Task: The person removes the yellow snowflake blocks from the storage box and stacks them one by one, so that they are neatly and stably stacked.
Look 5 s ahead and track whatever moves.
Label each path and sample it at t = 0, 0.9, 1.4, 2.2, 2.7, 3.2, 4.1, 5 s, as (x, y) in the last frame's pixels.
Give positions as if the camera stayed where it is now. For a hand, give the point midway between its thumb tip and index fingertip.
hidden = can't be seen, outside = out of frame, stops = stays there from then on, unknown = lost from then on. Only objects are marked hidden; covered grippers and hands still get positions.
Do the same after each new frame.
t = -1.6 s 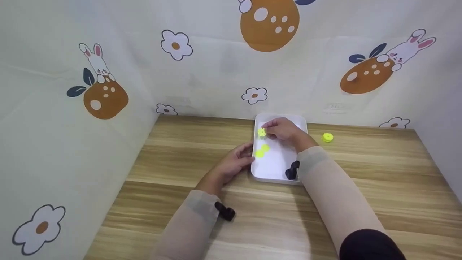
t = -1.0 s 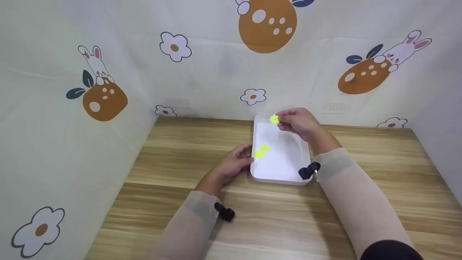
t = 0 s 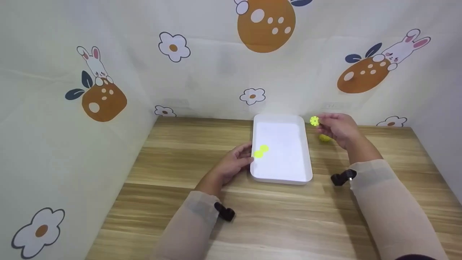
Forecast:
yellow snowflake block: (314, 121) (328, 134) stops
right hand: (314, 121) (327, 134) (327, 135) (329, 134) (313, 124) (291, 121) (265, 132) (264, 148)

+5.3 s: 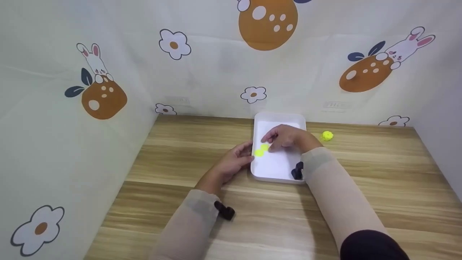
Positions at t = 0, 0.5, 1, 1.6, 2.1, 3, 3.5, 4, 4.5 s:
yellow snowflake block: (265, 147) (265, 146) (266, 145) (266, 143) (268, 137) (295, 122) (317, 125) (329, 129) (328, 133)
right hand: (264, 149) (264, 149) (266, 148) (265, 144) (267, 137) (294, 122) (316, 125) (328, 130) (328, 133)

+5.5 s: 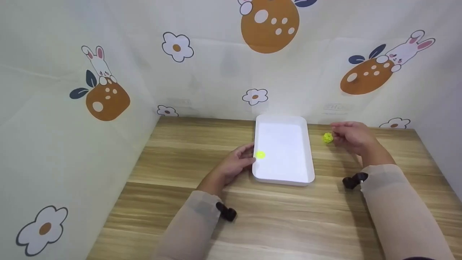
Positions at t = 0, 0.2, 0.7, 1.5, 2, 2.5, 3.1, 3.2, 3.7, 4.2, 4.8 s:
yellow snowflake block: (261, 155) (261, 155) (261, 155) (261, 155) (261, 155) (261, 155) (263, 152) (262, 152) (262, 147) (276, 130) (303, 127)
right hand: (327, 129) (319, 126) (292, 123) (261, 138) (260, 150) (261, 155) (264, 154) (263, 154) (261, 145) (275, 129) (303, 126)

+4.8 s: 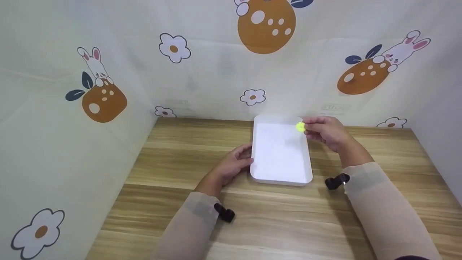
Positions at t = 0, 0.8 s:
yellow snowflake block: (300, 127) (328, 126)
right hand: (300, 127) (328, 126)

